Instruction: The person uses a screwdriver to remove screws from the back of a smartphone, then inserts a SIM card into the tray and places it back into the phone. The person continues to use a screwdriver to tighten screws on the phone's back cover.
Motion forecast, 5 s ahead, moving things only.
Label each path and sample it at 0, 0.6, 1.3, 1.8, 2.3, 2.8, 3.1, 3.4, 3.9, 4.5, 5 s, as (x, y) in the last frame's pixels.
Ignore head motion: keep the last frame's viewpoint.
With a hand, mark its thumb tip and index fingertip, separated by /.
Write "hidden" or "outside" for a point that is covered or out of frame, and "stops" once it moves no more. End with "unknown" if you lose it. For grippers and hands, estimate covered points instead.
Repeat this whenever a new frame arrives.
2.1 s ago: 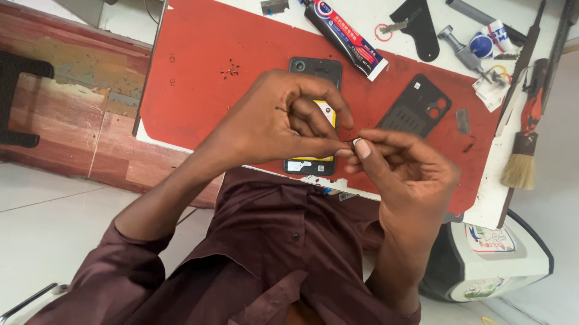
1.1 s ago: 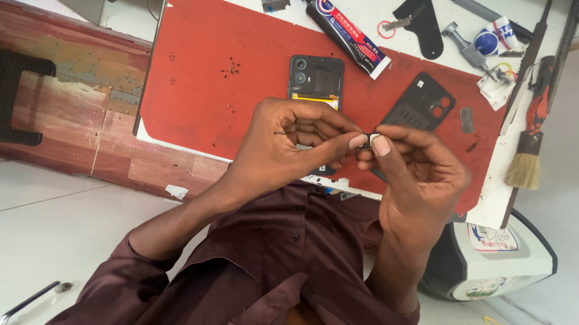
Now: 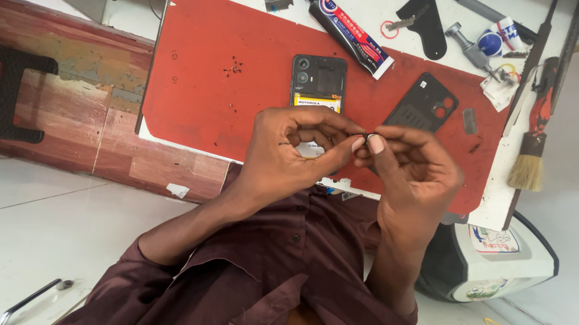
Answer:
dark Motorola smartphone: (317, 103) (317, 103) (334, 114) (379, 133) (384, 140) (384, 138) (378, 136) (392, 136) (380, 154) (371, 160) (370, 160)
SIM tray with white SIM card: (367, 138) (310, 116) (282, 101) (341, 107) (358, 108) (347, 109) hidden hidden hidden hidden hidden
left hand: (355, 144)/(359, 132) (297, 123)/(300, 113) (270, 108)/(272, 102) (323, 112)/(325, 108) (340, 112)/(340, 112) (333, 113)/(328, 116) (332, 109)/(329, 112) (349, 109)/(352, 99) (360, 136)/(385, 82) (365, 137)/(383, 99) (356, 134)/(379, 98)
right hand: (377, 137)/(383, 129) (349, 121)/(360, 108) (347, 136)/(352, 130) (406, 147)/(383, 140) (410, 152)/(383, 144) (408, 161)/(392, 133) (399, 160)/(390, 130) (406, 158)/(396, 135) (402, 169)/(375, 150) (395, 169)/(369, 163) (393, 169)/(368, 162)

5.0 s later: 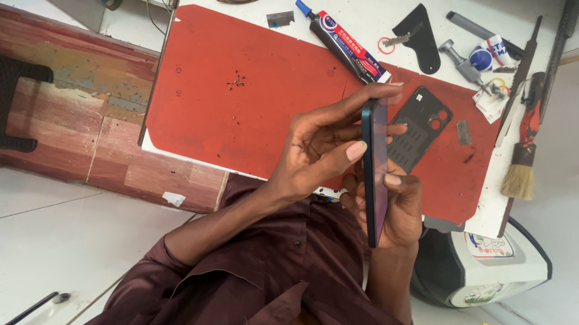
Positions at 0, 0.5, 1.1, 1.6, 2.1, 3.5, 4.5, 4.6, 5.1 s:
dark Motorola smartphone: (375, 172) (370, 170) (366, 170) (353, 165) (351, 156) (355, 159) (349, 157) stops
left hand: (359, 145)/(381, 111) (355, 139)/(374, 102) (354, 135)/(371, 102) (329, 124)/(367, 83) (311, 107)/(369, 77) (315, 100)/(375, 85) (311, 98)/(366, 81) (311, 98)/(368, 81) (313, 103)/(367, 87)
right hand: (393, 178)/(369, 171) (389, 175)/(361, 170) (385, 175)/(361, 171) (403, 164)/(340, 151) (393, 157)/(338, 141) (398, 159)/(341, 135) (388, 155)/(341, 133) stops

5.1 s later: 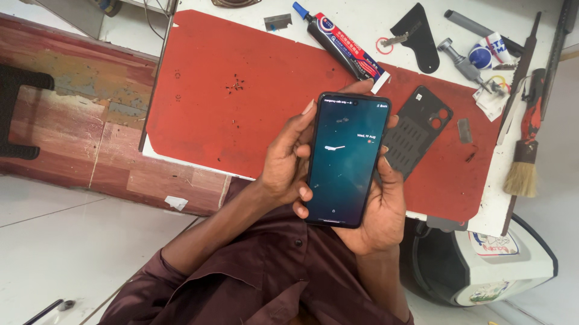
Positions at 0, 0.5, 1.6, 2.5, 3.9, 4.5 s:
dark Motorola smartphone: (346, 160) (348, 160) (306, 108) (318, 121) (315, 130) (315, 130)
silver precision screwdriver: (460, 64) (460, 64) (460, 64) (460, 64) (265, 108) (275, 83)
left hand: (310, 105)/(364, 88) (311, 102)/(367, 85) (314, 190)/(310, 169) (345, 148)/(345, 109) (170, 43)/(191, 45) (180, 46)/(196, 49)
right hand: (389, 158)/(340, 136) (392, 157)/(338, 135) (290, 140)/(326, 81) (414, 132)/(432, 107) (254, 118)/(254, 100) (264, 94)/(264, 71)

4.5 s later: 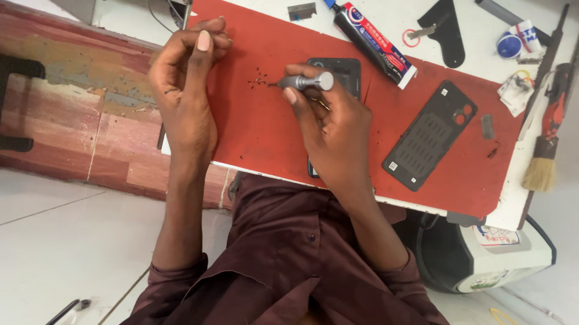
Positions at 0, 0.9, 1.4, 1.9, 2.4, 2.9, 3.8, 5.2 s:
silver precision screwdriver: (301, 82) (282, 77) (294, 74) (320, 77) (402, 92) (447, 119) (448, 122) (412, 79)
bunch of tiny black screws: (259, 80) (251, 80) (261, 77) (273, 78) hidden hidden hidden hidden
left hand: (203, 42)/(218, 45) (209, 43)/(225, 49) (214, 43)/(229, 47) (259, 65)/(259, 51) (355, 106)/(351, 74) (380, 111)/(395, 102) (372, 115)/(383, 112) (338, 84)/(338, 81)
right hand: (290, 94)/(290, 70) (271, 89)/(272, 64) (284, 83)/(285, 59) (314, 86)/(314, 62) (402, 98)/(399, 75) (450, 126)/(448, 101) (438, 122)/(521, 103) (405, 75)/(458, 46)

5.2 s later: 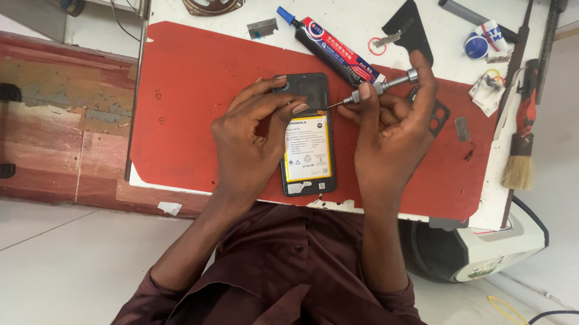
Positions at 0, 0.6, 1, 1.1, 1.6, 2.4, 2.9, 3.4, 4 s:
left hand: (297, 102)/(298, 98) (299, 104)/(298, 99) (299, 105)/(298, 100) (298, 105)/(298, 100) (302, 107)/(302, 103) (315, 124)/(318, 114) (319, 125)/(320, 114) (315, 120)/(315, 112) (308, 118)/(310, 110)
right hand: (365, 87)/(415, 54) (359, 87)/(409, 57) (361, 88)/(412, 59) (363, 88)/(413, 59) (359, 88)/(409, 59) (362, 89)/(410, 59) (365, 90)/(417, 61) (365, 91)/(415, 63) (362, 99)/(411, 67)

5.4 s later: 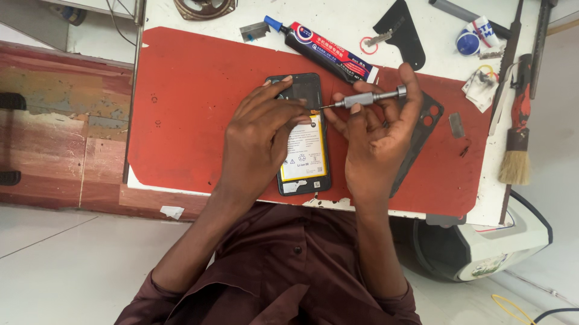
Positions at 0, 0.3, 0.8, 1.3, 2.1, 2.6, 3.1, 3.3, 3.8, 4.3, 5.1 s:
silver precision screwdriver: (364, 99) (364, 100) (343, 106) (336, 105) (344, 100) (333, 98) (357, 104) (374, 107) (360, 107) (371, 105) (360, 94)
left hand: (296, 117)/(303, 116) (292, 121)/(306, 121) (277, 103)/(282, 101) (268, 98)/(273, 97) (280, 103)/(283, 101) (293, 111)/(294, 107) (305, 121)/(307, 116) (305, 125)/(306, 119) (305, 127)/(305, 121) (300, 124)/(306, 119) (284, 106)/(288, 98)
right hand: (356, 104)/(404, 69) (356, 105)/(405, 69) (322, 121)/(329, 91) (333, 110)/(327, 84) (344, 114)/(348, 78) (337, 115)/(324, 78) (346, 107)/(396, 72) (355, 115)/(437, 76) (345, 115)/(418, 71) (356, 112)/(430, 75) (345, 100)/(403, 64)

